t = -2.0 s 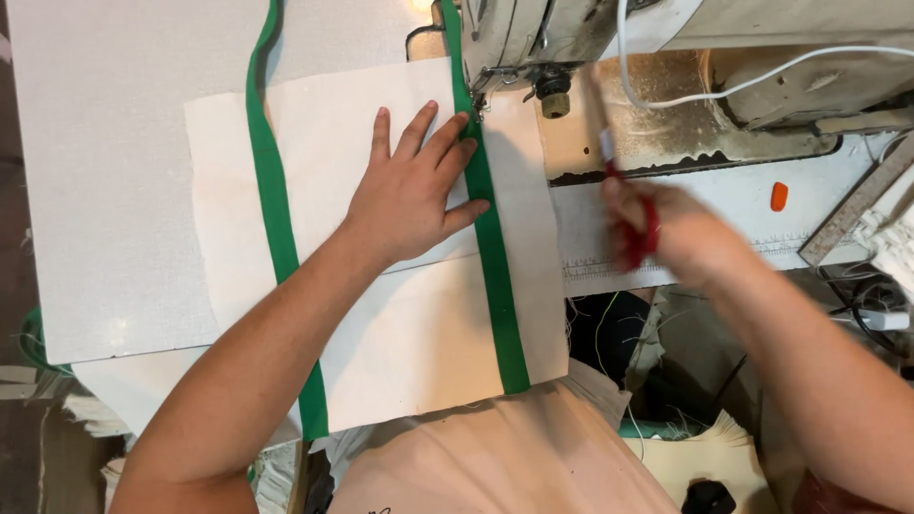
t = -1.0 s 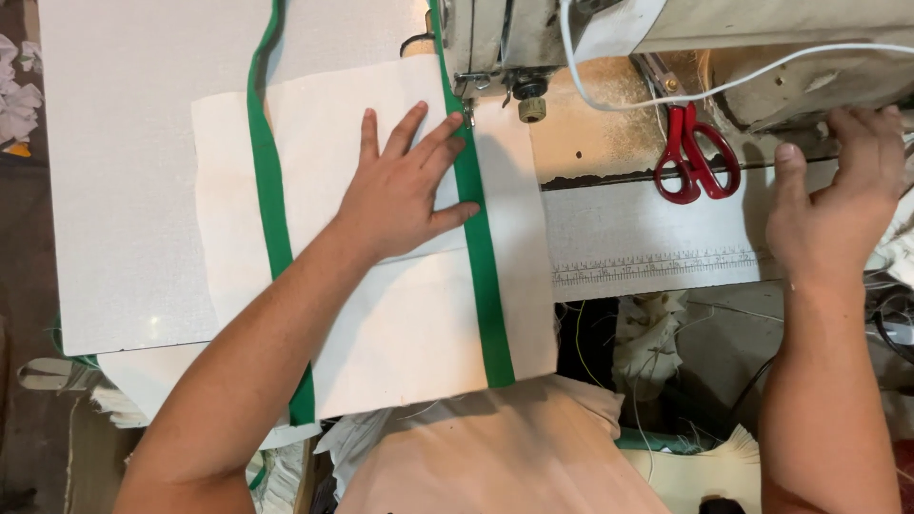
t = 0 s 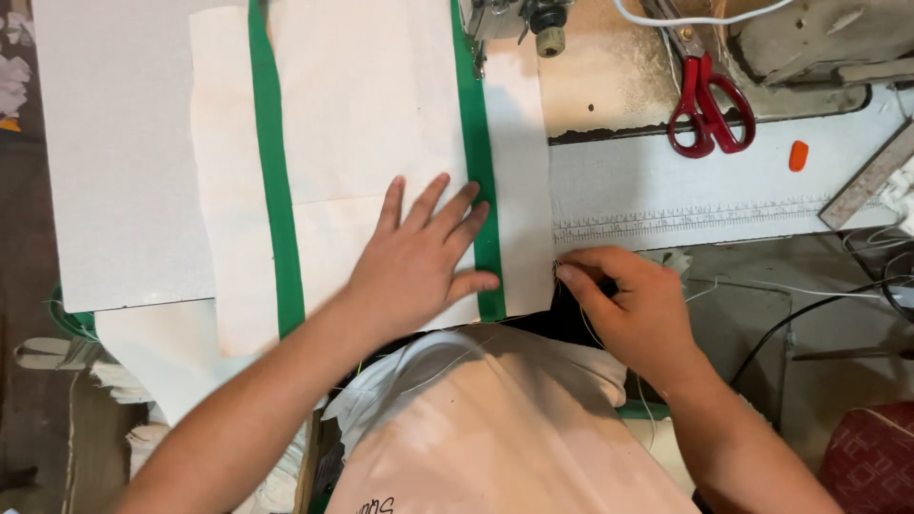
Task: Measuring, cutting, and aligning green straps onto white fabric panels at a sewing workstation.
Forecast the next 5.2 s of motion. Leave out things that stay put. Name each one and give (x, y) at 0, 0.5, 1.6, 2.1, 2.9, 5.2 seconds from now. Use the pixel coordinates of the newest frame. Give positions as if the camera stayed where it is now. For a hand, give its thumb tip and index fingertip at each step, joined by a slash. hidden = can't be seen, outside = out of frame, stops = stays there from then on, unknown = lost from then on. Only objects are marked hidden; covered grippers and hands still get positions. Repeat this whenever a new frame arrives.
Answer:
white fabric panel with green straps: (374, 164) (374, 163) (367, 110) (363, 88) outside (210, 92)
left hand: (496, 281)/(484, 207) (487, 252)/(480, 177) (488, 221)/(472, 142) (487, 208)/(472, 117) (478, 104)/(462, 31) (323, 21)/outside
right hand: (558, 275)/(557, 260) (496, 259)/(493, 204) (520, 249)/(500, 223) (512, 249)/(497, 206) (499, 154)/(484, 110) (726, 110)/(749, 93)

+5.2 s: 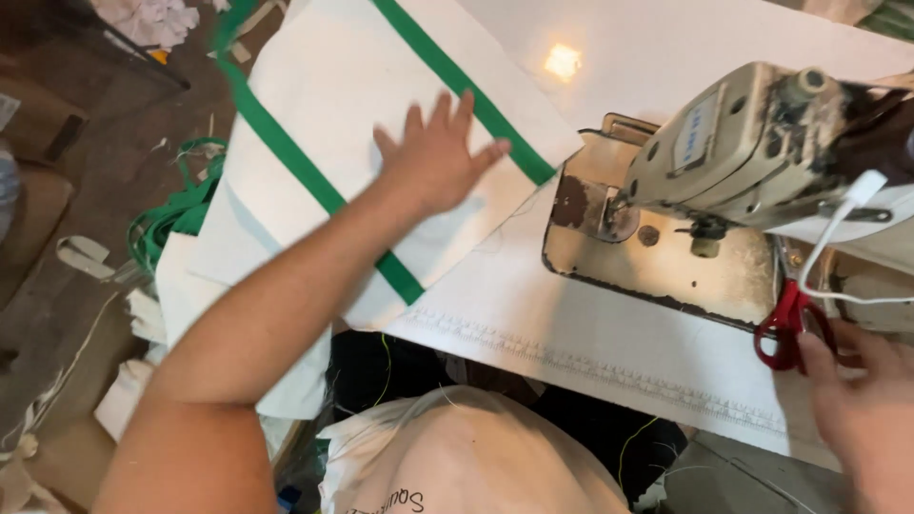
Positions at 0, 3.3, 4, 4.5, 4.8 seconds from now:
red-handled scissors: (790, 297) (813, 316) stops
large white fabric panel: hidden (234, 314) (101, 291) (433, 232) (382, 214)
left hand: (512, 140)/(468, 88) (328, 343)/(291, 329) (115, 349)/(109, 339) (388, 303)/(385, 297) (415, 272)/(389, 219)

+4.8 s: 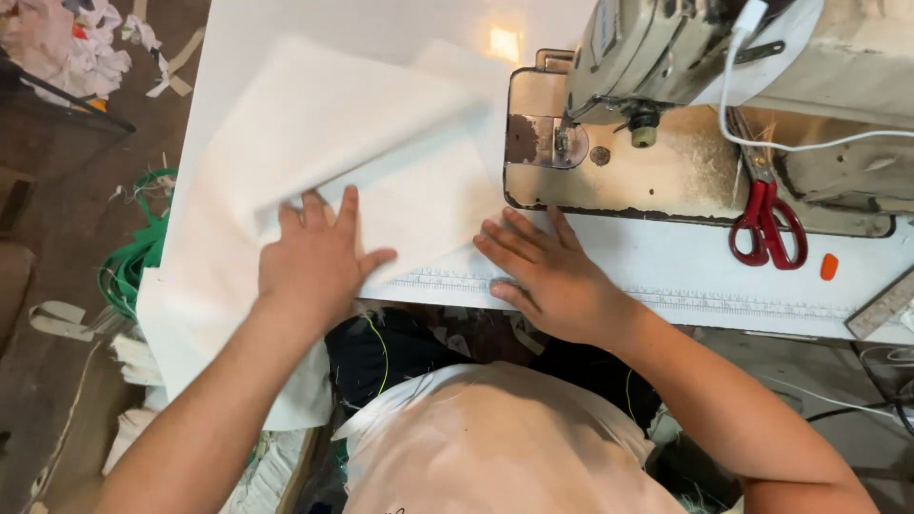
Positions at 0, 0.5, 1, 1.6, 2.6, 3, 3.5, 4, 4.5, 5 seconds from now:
large white fabric panel: (350, 193) (379, 215) (391, 276) (283, 121) (491, 226) (526, 288) (530, 276) (525, 284) (484, 254) (563, 304)
left hand: (392, 242)/(358, 199) (305, 260)/(288, 202) (263, 357)/(273, 307) (29, 205)/(82, 160) (482, 159)/(485, 169) (475, 229)/(461, 216) (450, 219)/(449, 200) (450, 229)/(446, 217) (435, 146)/(421, 130) (611, 245)/(610, 247)
right hand: (498, 290)/(487, 243) (517, 227)/(506, 205) (528, 314)/(516, 301) (581, 135)/(513, 109) (575, 224)/(589, 216) (707, 223)/(738, 207) (690, 241)/(714, 238) (683, 255)/(708, 240) (608, 225)/(618, 214) (708, 254)/(699, 242)

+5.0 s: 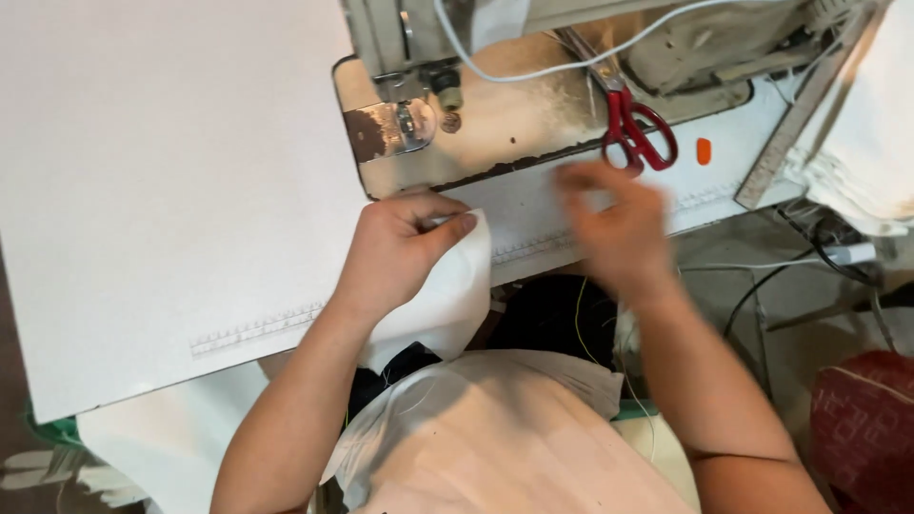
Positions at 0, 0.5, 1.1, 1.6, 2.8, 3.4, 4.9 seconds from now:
large white fabric panel: (446, 293) (445, 290) (461, 331) (431, 351) (396, 340) (382, 238) (354, 255)
orange tailor's chalk: (703, 150) (665, 155) (547, 178) (739, 127) stops
left hand: (469, 218)/(472, 219) (467, 227)/(470, 228) (497, 290)/(503, 288) (498, 376)/(560, 377) (258, 329)/(250, 334) (349, 252)/(287, 204) (557, 355)/(574, 282)
right hand: (571, 187)/(558, 178) (668, 165)/(672, 159) (566, 184)/(564, 174) (594, 245)/(560, 198) (588, 240)/(578, 213) (452, 207)/(462, 141) (875, 180)/(864, 173)

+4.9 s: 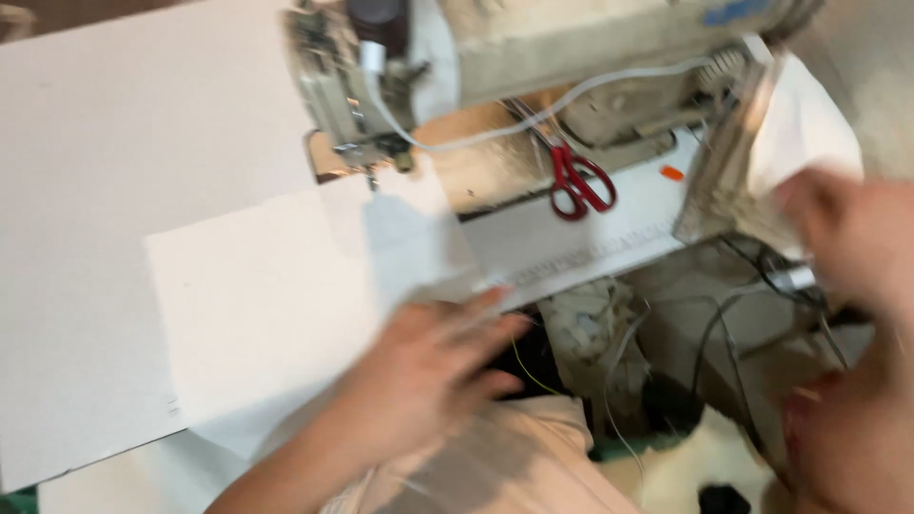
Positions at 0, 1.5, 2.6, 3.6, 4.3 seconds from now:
small white fabric piece: (793, 200) (383, 249) (397, 310) (381, 338) (446, 348)
left hand: (515, 385)/(522, 315) (365, 288)/(337, 223) (386, 316)/(379, 307) (322, 295)/(318, 295) (454, 297)/(456, 302)
right hand: (788, 213)/(780, 207) (418, 266)/(422, 256) (421, 308)/(420, 305) (451, 274)/(449, 264) (659, 180)/(659, 172)

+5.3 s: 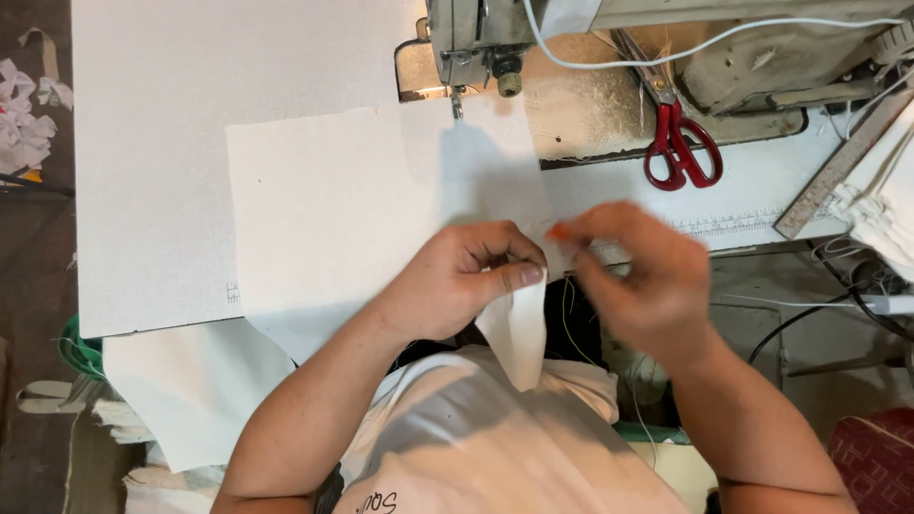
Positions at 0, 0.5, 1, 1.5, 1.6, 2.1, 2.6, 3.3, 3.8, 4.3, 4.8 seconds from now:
large white fabric panel: (388, 228) (388, 228) (388, 228) (388, 228) (388, 228) (417, 224) (425, 231) (422, 226) (420, 224) (383, 218) (379, 212)
small white fabric piece: (517, 326) (523, 344) (393, 404) (387, 307) (375, 289) (406, 213) (418, 223) (418, 215) (417, 210) (373, 197) (370, 181)
orange tailor's chalk: (558, 233) (705, 186) (796, 158) stops
left hand: (537, 269)/(541, 270) (523, 312)/(560, 305) (371, 369)/(412, 349) (302, 331)/(288, 325) (302, 283)/(296, 268) (363, 175)/(361, 158) (375, 170)/(372, 161) (370, 163)/(364, 155) (369, 162)/(359, 153) (455, 183)/(452, 142) (461, 179)/(455, 124)
right hand: (581, 236)/(579, 226) (744, 184)/(747, 144) (445, 299)/(413, 219) (463, 278)/(455, 269) (466, 246)/(468, 222) (492, 198)/(499, 182) (524, 180)/(529, 154) (517, 169)/(517, 146) (502, 176)/(501, 149) (468, 161)/(471, 127) (496, 153)/(514, 145)

